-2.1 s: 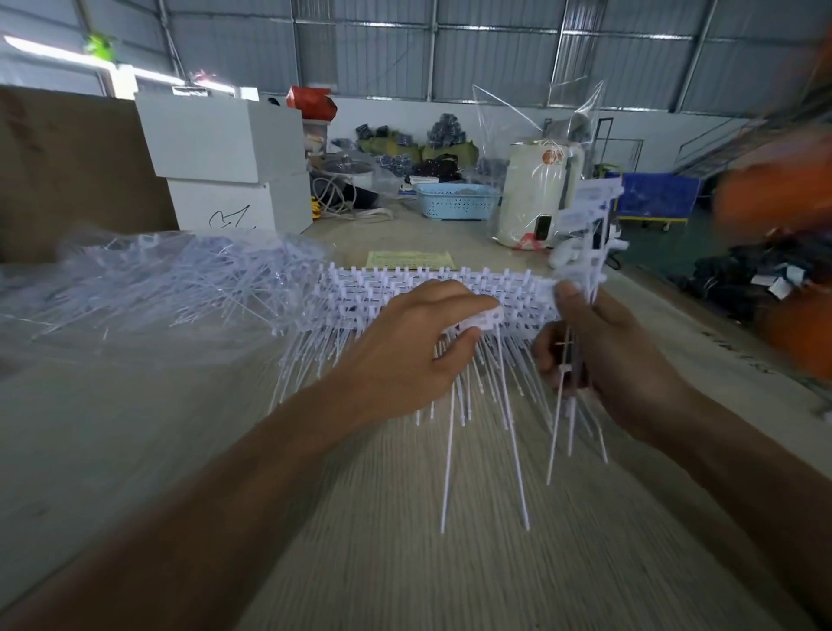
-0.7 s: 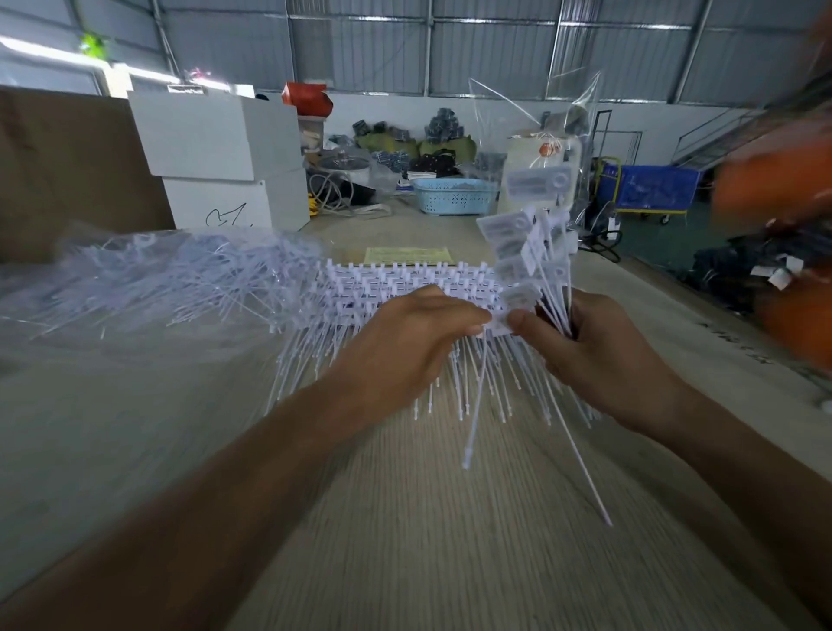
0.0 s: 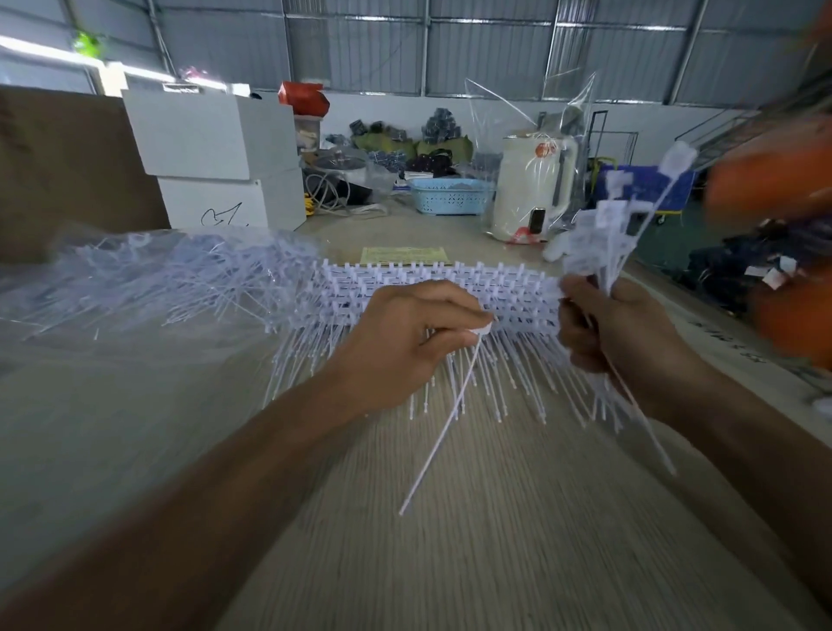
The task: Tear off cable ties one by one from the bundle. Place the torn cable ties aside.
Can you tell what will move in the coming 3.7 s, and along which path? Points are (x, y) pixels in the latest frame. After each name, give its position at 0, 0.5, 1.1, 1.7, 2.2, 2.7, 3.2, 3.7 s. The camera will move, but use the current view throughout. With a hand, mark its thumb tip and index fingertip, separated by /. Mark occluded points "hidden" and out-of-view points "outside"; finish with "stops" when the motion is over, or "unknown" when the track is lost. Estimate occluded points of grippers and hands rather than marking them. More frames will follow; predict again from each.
strip of white cable ties: (476, 336) (481, 311) hidden hidden hidden hidden hidden hidden
bunch of loose white cable ties: (605, 260) (547, 271) (588, 259) (550, 266) (536, 270) (333, 223) (147, 329) (161, 319)
clear plastic bag of cable ties: (169, 286) (169, 286) (169, 286) (169, 286) (169, 286) (169, 286) (169, 286) (135, 279)
left hand: (471, 327)/(486, 309) (485, 310)/(494, 283) (551, 367)/(542, 341) (526, 340)/(549, 355) (527, 336)/(550, 363) (316, 266)/(301, 314) (112, 344)/(77, 386) (122, 340)/(94, 373)
right hand: (564, 280)/(581, 310) (506, 293)/(476, 335) (543, 273)/(512, 302) (526, 271)/(473, 292) (511, 286)/(466, 317) (490, 327)/(465, 349) (447, 360)/(431, 360) (264, 290)/(226, 249)

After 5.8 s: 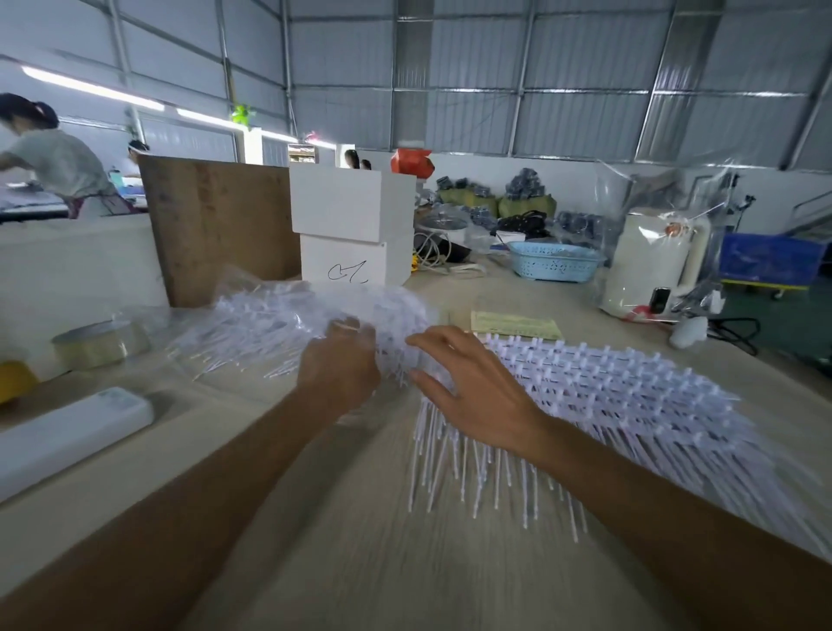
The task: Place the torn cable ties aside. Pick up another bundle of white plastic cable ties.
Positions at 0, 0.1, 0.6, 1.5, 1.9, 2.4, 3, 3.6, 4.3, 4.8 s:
long strip of white cable ties: hidden hidden hidden (573, 354) (573, 354) (584, 357) (590, 360) (576, 347) (614, 329) (666, 267)
clear plastic bag of cable ties: (299, 333) (297, 333) (297, 334) (324, 340) stops
left hand: (363, 359)/(362, 340) (360, 381)/(375, 361) (400, 406)/(398, 388) (437, 350)/(437, 352) (461, 361)/(439, 367) (450, 352)/(448, 340) (450, 337)/(454, 354) (443, 321)/(451, 302) (592, 384)/(607, 370) (611, 332)/(598, 279)
right hand: (418, 371)/(411, 337) (442, 372)/(435, 334) (617, 399)/(605, 371) (710, 405)/(702, 409) (700, 404)/(711, 404) (739, 404)/(737, 413) (750, 386)/(741, 384) (740, 398)/(745, 404) (622, 321)/(621, 306) (716, 245)/(701, 245)

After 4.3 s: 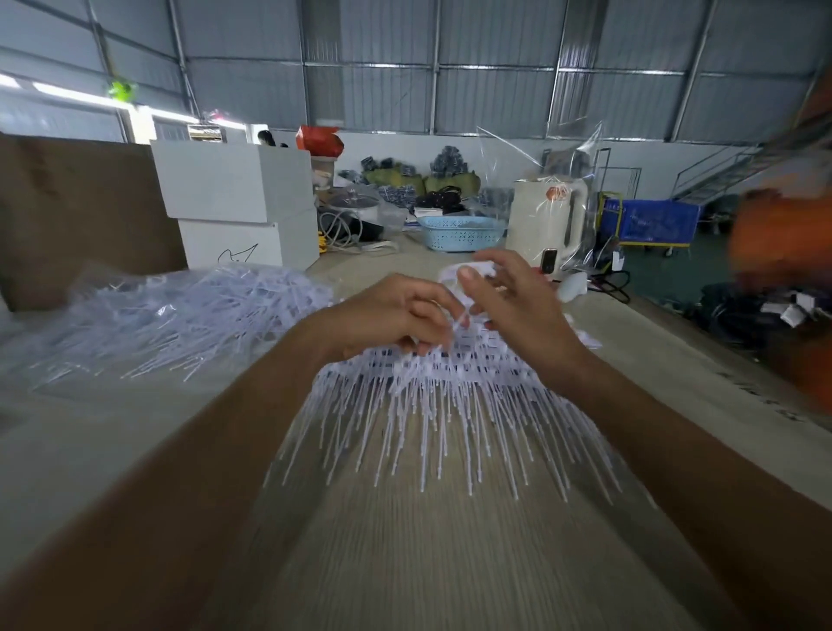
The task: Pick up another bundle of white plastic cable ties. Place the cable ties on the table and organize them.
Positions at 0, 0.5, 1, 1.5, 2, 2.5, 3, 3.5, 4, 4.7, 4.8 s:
long strip of white cable ties: (462, 284) (478, 216) (512, 185) (450, 347) (388, 398) (382, 411) (376, 410) (397, 408) (387, 409) (393, 393) (394, 393)
bunch of loose white cable ties: hidden hidden hidden hidden hidden hidden (571, 341) (535, 368) (525, 373) (527, 352) (528, 351)
left hand: (447, 338)/(460, 323) (456, 286)/(444, 236) (483, 212)/(479, 190) (425, 356)/(424, 337) (502, 378)/(501, 357) (476, 388)/(500, 375) (501, 385)/(500, 367) (500, 397)/(506, 374) (477, 397)/(495, 393) (488, 391)/(505, 362) (489, 392)/(503, 369)
right hand: (463, 274)/(468, 261) (516, 191)/(498, 192) (607, 129)/(586, 127) (555, 346)/(551, 364) (529, 350)/(529, 373) (523, 376)/(531, 393) (569, 346)/(547, 343) (518, 371)/(523, 402) (507, 394)/(517, 409) (515, 374)/(523, 377) (513, 375)/(520, 376)

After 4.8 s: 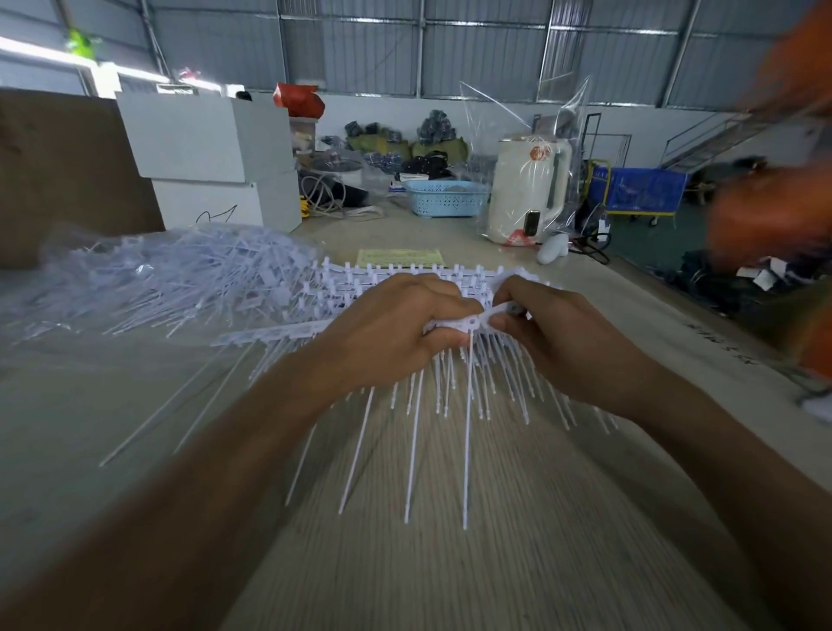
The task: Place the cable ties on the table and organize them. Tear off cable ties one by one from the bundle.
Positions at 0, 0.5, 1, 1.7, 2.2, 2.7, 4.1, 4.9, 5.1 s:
long strip of white cable ties: (377, 336) (361, 349) (357, 361) (372, 350) (376, 340) (352, 328) (415, 339) stops
bunch of loose white cable ties: (504, 294) (517, 288) (515, 282) (533, 270) (517, 291) (583, 243) (531, 286) (528, 278) (526, 278)
left hand: (467, 333)/(481, 312) (477, 346)/(488, 322) (477, 325)/(486, 299) (467, 328)/(471, 316) (469, 334)/(477, 310) (463, 347)/(476, 319) (456, 315)/(466, 322) (478, 347)/(476, 314) (484, 341)/(462, 309)
right hand: (490, 316)/(497, 318) (505, 307)/(502, 270) (503, 286)/(497, 321) (487, 303)/(503, 331) (494, 318)/(508, 307) (561, 239)/(555, 293) (496, 305)/(522, 339) (497, 305)/(495, 313) (500, 306)/(492, 308)

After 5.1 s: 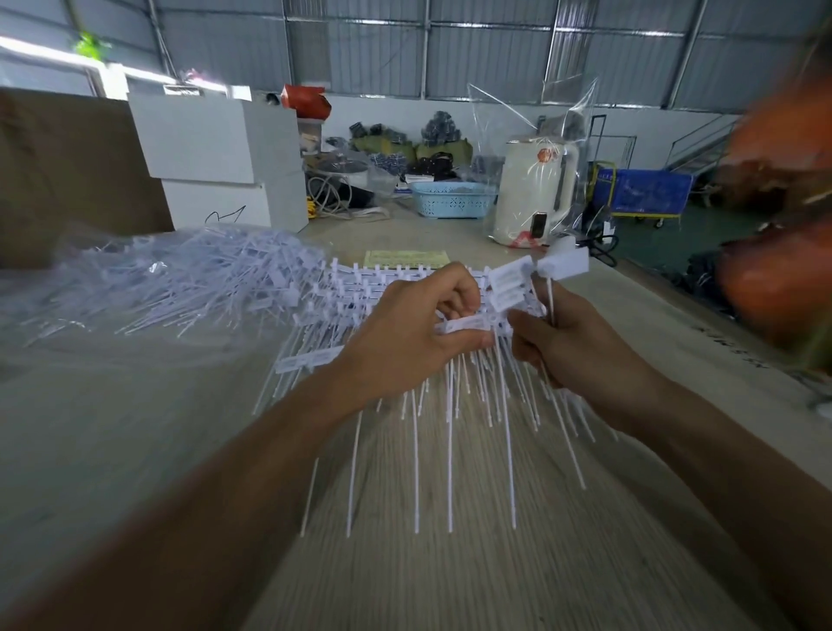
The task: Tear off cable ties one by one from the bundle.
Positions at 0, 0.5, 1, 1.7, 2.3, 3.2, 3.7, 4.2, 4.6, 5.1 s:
long strip of white cable ties: (422, 341) (421, 340) (418, 341) (447, 335) (439, 326) (426, 329) (444, 336) (454, 338) (455, 327) (463, 336)
bunch of loose white cable ties: (538, 280) (569, 273) (570, 255) (554, 267) (539, 266) (563, 253) (534, 267) (535, 265) (526, 262) (553, 260)
left hand: (496, 342)/(474, 310) (494, 340)/(475, 308) (495, 337)/(475, 311) (480, 331)/(488, 305) (477, 317)/(486, 297) (482, 317)/(486, 296) (498, 341)/(497, 312) (476, 336)/(481, 325) (468, 307)/(467, 314) (475, 324)/(490, 297)
right hand: (512, 308)/(505, 309) (516, 286)/(487, 317) (546, 255)/(500, 303) (508, 297)/(523, 332) (514, 290)/(534, 332) (524, 276)/(511, 311) (496, 302)/(534, 342) (502, 311)/(518, 346) (506, 298)/(515, 332) (506, 304)/(506, 320)

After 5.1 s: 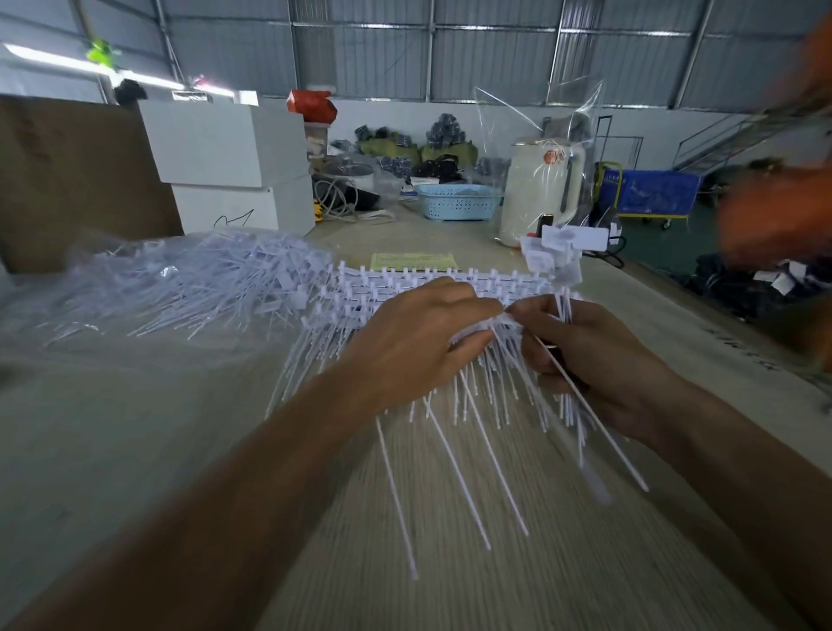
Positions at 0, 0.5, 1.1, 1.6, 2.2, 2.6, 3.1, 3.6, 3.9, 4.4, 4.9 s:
long strip of white cable ties: (471, 338) (458, 335) (466, 338) (471, 325) (476, 329) (466, 323) (471, 336) (482, 324) (481, 321) (481, 312) (468, 306)
bunch of loose white cable ties: (562, 263) (529, 281) (530, 275) (547, 261) (556, 269) (538, 270) (532, 281) (557, 267) (537, 269) (554, 263) (546, 269)
left hand: (483, 327)/(497, 300) (482, 325)/(495, 298) (512, 358)/(491, 316) (482, 307)/(481, 310) (469, 326)/(489, 304) (468, 314)/(484, 299) (503, 357)/(487, 302) (472, 316)/(481, 303) (476, 309)/(481, 321) (469, 315)/(477, 291) (469, 304)/(476, 282)
right hand: (514, 307)/(514, 323) (521, 311)/(519, 358) (492, 323)/(530, 353) (512, 303)/(515, 343) (510, 308)/(492, 335) (511, 314)/(501, 355) (481, 328)/(516, 351) (506, 305)/(512, 333) (513, 309)/(529, 337) (502, 320)/(518, 336) (517, 294)/(520, 338)

